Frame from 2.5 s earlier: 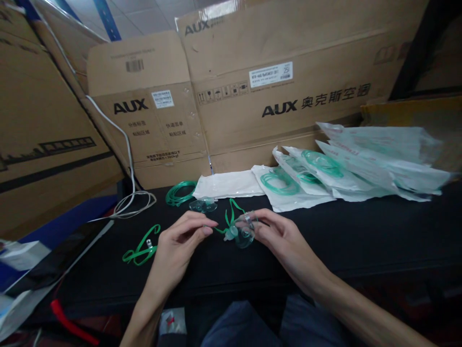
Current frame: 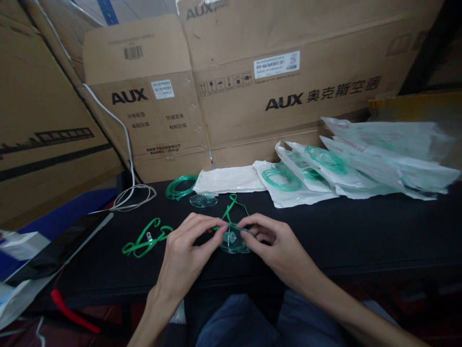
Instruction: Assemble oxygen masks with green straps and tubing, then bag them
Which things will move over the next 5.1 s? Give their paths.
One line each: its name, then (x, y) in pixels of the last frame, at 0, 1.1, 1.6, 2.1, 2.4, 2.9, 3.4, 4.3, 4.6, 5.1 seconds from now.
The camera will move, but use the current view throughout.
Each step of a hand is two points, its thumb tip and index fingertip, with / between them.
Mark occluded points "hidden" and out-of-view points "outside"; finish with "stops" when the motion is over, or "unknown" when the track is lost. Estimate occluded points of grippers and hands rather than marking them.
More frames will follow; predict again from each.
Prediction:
clear oxygen mask: (234, 239) (234, 243) (237, 250) (240, 254) (242, 255) (239, 246) (238, 246) (256, 223) (255, 221) (252, 223)
green elastic strap: (231, 209) (231, 210) (232, 211) (232, 213) (232, 214) (228, 224) (227, 227) (225, 223) (228, 224) (228, 220)
left hand: (224, 230)/(227, 229) (224, 234)/(229, 230) (226, 237)/(230, 236) (235, 246)/(233, 238) (235, 245)/(233, 239) (228, 240)/(227, 236) (229, 238)/(227, 235) (217, 229)/(217, 225) (214, 236)/(219, 232) (228, 241)/(235, 240)
right hand: (240, 235)/(236, 233) (243, 240)/(229, 237) (236, 236)/(230, 237) (237, 239)/(235, 244) (238, 239)/(235, 245) (249, 215)/(254, 223) (256, 207)/(261, 213) (263, 212)/(252, 209) (261, 212)/(252, 209) (259, 214)/(250, 211)

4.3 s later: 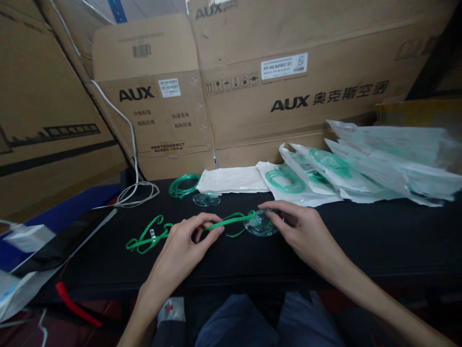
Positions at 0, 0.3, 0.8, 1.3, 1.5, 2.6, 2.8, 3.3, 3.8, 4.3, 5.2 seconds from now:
clear oxygen mask: (260, 224) (259, 222) (256, 224) (254, 226) stops
left hand: (221, 228)/(221, 224) (218, 235)/(223, 232) (231, 241)/(238, 240) (228, 235)/(233, 240) (240, 243)/(240, 242) (238, 243)/(248, 238) (238, 241)/(248, 237) (237, 242)/(249, 239) (243, 250)/(253, 245) (246, 251)/(255, 246) (242, 251)/(256, 245)
right hand: (267, 213)/(257, 210) (266, 213)/(256, 210) (263, 215)/(254, 211) (261, 216)/(252, 214) (259, 219)/(250, 217) (253, 223)/(244, 219) (253, 222)/(245, 220) (253, 221)/(246, 222) (259, 219)/(253, 228) (259, 220)/(252, 228) (260, 220)/(256, 231)

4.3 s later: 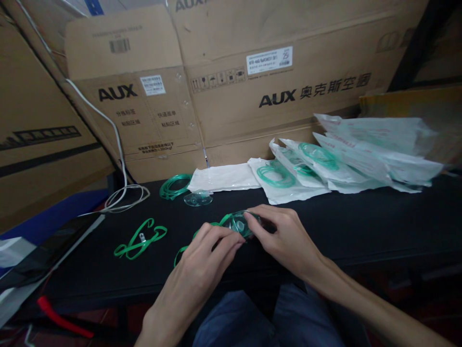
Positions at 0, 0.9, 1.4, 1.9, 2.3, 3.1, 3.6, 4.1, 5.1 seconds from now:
clear oxygen mask: (240, 226) (242, 225) (240, 225) (223, 217) (234, 238) (237, 241) (232, 233) stops
green elastic strap: (218, 224) (219, 223) (219, 225) (217, 234) (207, 249) (214, 249) (215, 244) (217, 245) (223, 238)
left hand: (236, 249)/(244, 243) (232, 249)/(245, 242) (237, 252)/(247, 249) (225, 237)/(226, 223) (227, 237)/(232, 227) (227, 238)/(230, 229) (229, 238)/(229, 227) (231, 241)/(236, 231) (230, 239)/(231, 229)
right hand: (248, 217)/(242, 226) (249, 217)/(245, 228) (248, 217)/(243, 225) (245, 225)/(238, 207) (236, 237)/(230, 236) (242, 228)/(236, 235) (235, 236)/(230, 224) (235, 237)/(235, 238) (258, 217)/(254, 216)

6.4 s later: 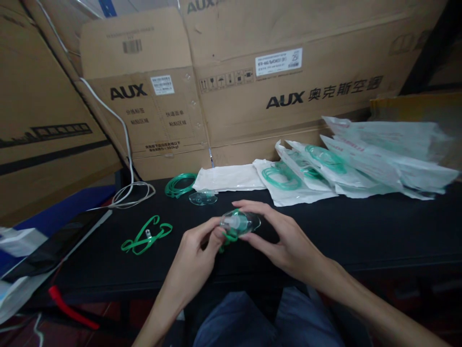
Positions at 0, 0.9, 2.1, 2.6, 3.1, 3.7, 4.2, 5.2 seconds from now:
clear oxygen mask: (240, 223) (257, 204) (267, 208) (266, 209) (267, 209) (299, 209) (333, 233) (290, 231)
green elastic strap: (227, 238) (242, 231) (236, 239) (235, 240) (236, 240) (258, 233) (305, 261) (281, 241)
coiled green tubing: (181, 185) (181, 185) (179, 184) (169, 181) (132, 144) outside (248, 233) (246, 237)
left hand: (228, 227)/(235, 229) (243, 243)/(246, 246) (183, 185)/(181, 187) (167, 165)/(167, 178) (112, 130)/(129, 148) unknown
right hand: (243, 237)/(235, 213) (248, 205)/(249, 205) (254, 210)/(255, 206) (253, 213)/(256, 207) (255, 210)/(257, 208) (288, 206)/(285, 207) (319, 239)/(308, 243) (291, 236)/(275, 232)

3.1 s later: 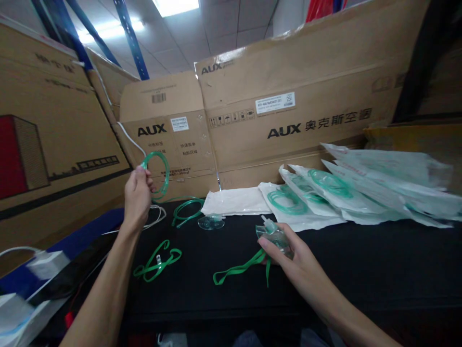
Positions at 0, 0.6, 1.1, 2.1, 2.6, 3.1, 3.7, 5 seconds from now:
clear oxygen mask: (273, 236) (303, 237) (338, 263) (298, 260) (292, 287) (299, 278) (275, 245) (270, 224)
green elastic strap: (244, 268) (265, 261) (313, 293) (289, 270) (319, 249) (321, 245) (316, 236) (294, 249)
coiled green tubing: (155, 174) (207, 103) (256, 261) (255, 265) (253, 264) (250, 268) (246, 266) (252, 268)
left hand: (142, 165)/(152, 178) (182, 125)/(205, 152) (266, 305)/(264, 289) (237, 244)/(237, 244) (238, 255)/(235, 257) (254, 316)/(252, 301) (254, 246)/(255, 252) (251, 236)/(251, 233)
right hand: (261, 237)/(264, 235) (292, 234)/(291, 234) (324, 270)/(315, 273) (299, 266)/(283, 260) (291, 284)/(272, 285) (291, 287)/(281, 276) (277, 252)/(264, 244) (258, 231)/(261, 225)

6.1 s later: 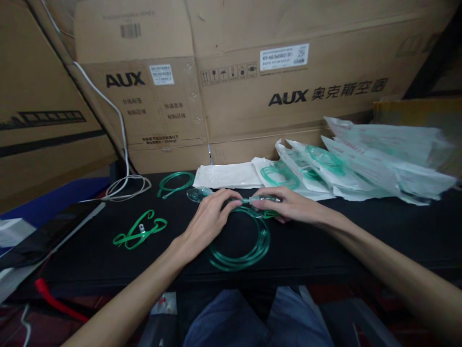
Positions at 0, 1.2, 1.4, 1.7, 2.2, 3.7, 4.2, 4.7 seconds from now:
clear oxygen mask: (264, 201) (262, 208) (261, 207) (262, 211) (259, 208) (255, 208) (254, 173) (218, 152)
green elastic strap: (270, 214) (272, 217) (268, 218) (272, 216) (267, 217) (270, 220) (276, 189) (226, 158)
coiled green tubing: (239, 237) (240, 241) (240, 241) (241, 243) (240, 244) (229, 235) (248, 220) (246, 190)
left hand: (240, 202)/(244, 201) (245, 207)/(247, 207) (245, 208)/(247, 210) (246, 208)/(246, 209) (243, 206)/(246, 210) (233, 219)/(237, 212) (235, 191)/(242, 182) (222, 169)/(221, 174)
right hand: (251, 203)/(252, 210) (251, 204)/(253, 213) (252, 208)/(253, 214) (252, 202)/(255, 213) (248, 205)/(251, 213) (262, 209)/(273, 223) (263, 177)/(266, 177) (279, 185)/(277, 187)

